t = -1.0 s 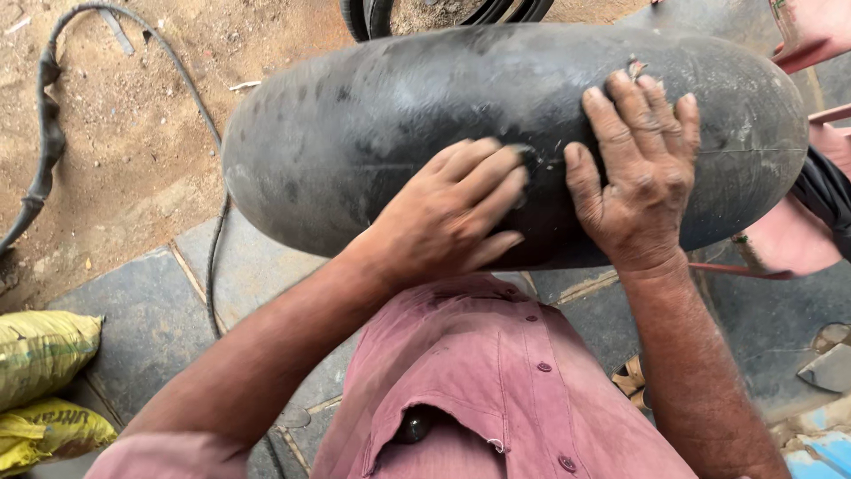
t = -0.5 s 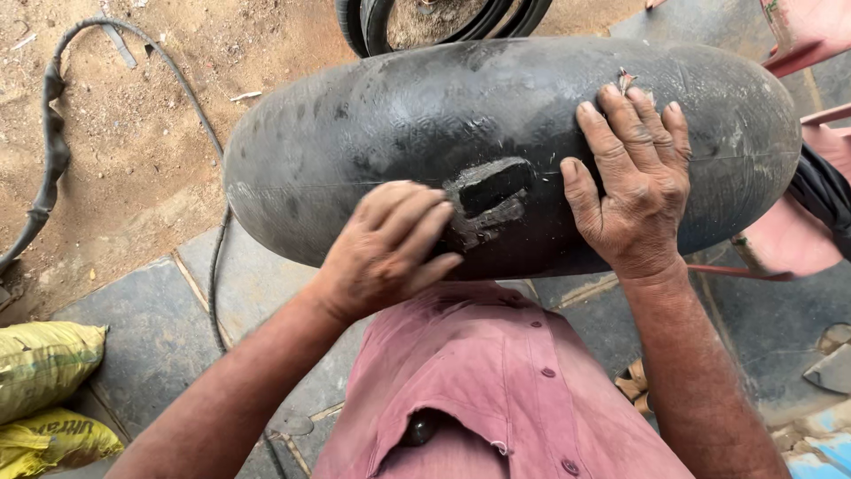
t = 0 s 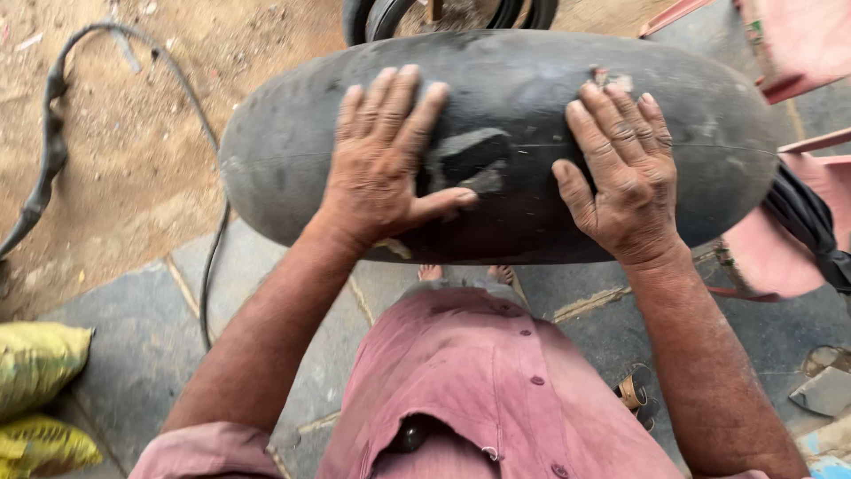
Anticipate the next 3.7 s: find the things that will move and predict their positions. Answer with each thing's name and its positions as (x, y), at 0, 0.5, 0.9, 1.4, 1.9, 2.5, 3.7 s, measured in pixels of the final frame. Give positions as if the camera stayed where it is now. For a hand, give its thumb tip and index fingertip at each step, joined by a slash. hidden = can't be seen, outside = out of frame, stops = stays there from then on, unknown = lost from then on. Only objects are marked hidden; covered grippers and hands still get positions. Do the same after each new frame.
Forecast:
large inflated black inner tube: (499, 149) (458, 166) (393, 221) (483, 170) (573, 86) outside (483, 69)
left hand: (471, 197)/(434, 86) (366, 174)/(317, 107) (198, 267)/(167, 229) (463, 212)/(386, 149) (468, 118)/(417, 66) outside (472, 81)/(401, 71)
right hand: (568, 157)/(589, 106) (485, 192)/(506, 125) (542, 145)/(553, 99) (637, 75)/(665, 50) (646, 78)/(698, 38) (614, 82)/(678, 36) (531, 189)/(573, 138)

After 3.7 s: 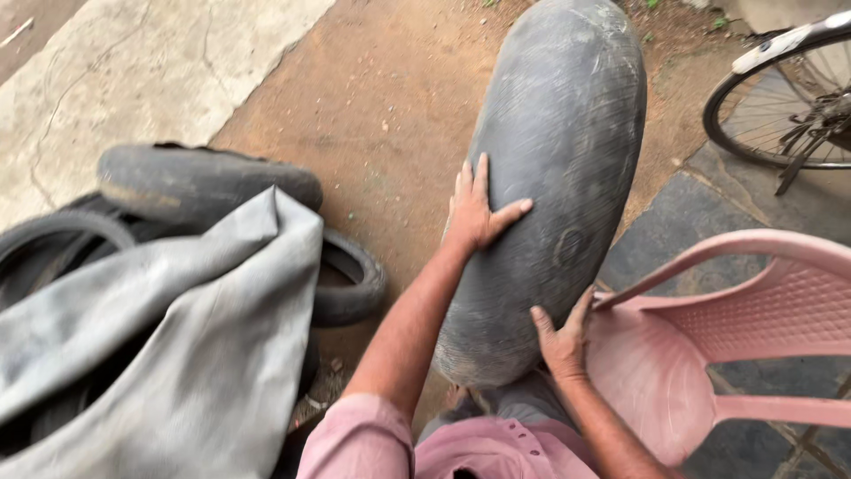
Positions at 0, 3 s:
large inflated black inner tube: (548, 193) (810, 24)
left hand: (529, 208)/(478, 156) outside

